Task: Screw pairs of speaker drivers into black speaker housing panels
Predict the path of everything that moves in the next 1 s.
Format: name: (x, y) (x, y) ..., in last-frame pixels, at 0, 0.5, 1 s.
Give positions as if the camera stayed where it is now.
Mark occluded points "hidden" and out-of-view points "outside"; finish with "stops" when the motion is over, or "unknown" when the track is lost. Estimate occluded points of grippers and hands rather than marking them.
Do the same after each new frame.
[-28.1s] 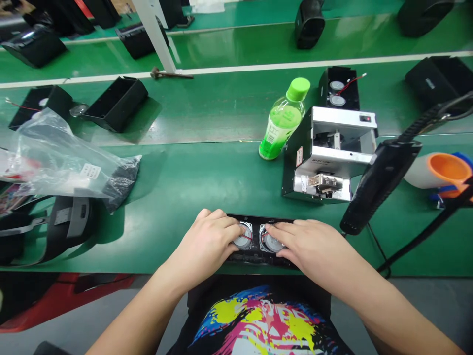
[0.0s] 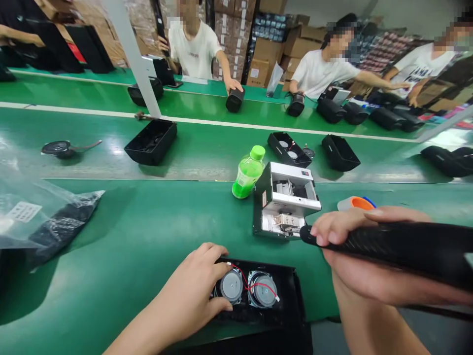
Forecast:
black electric screwdriver: (399, 247) (362, 300) (325, 353)

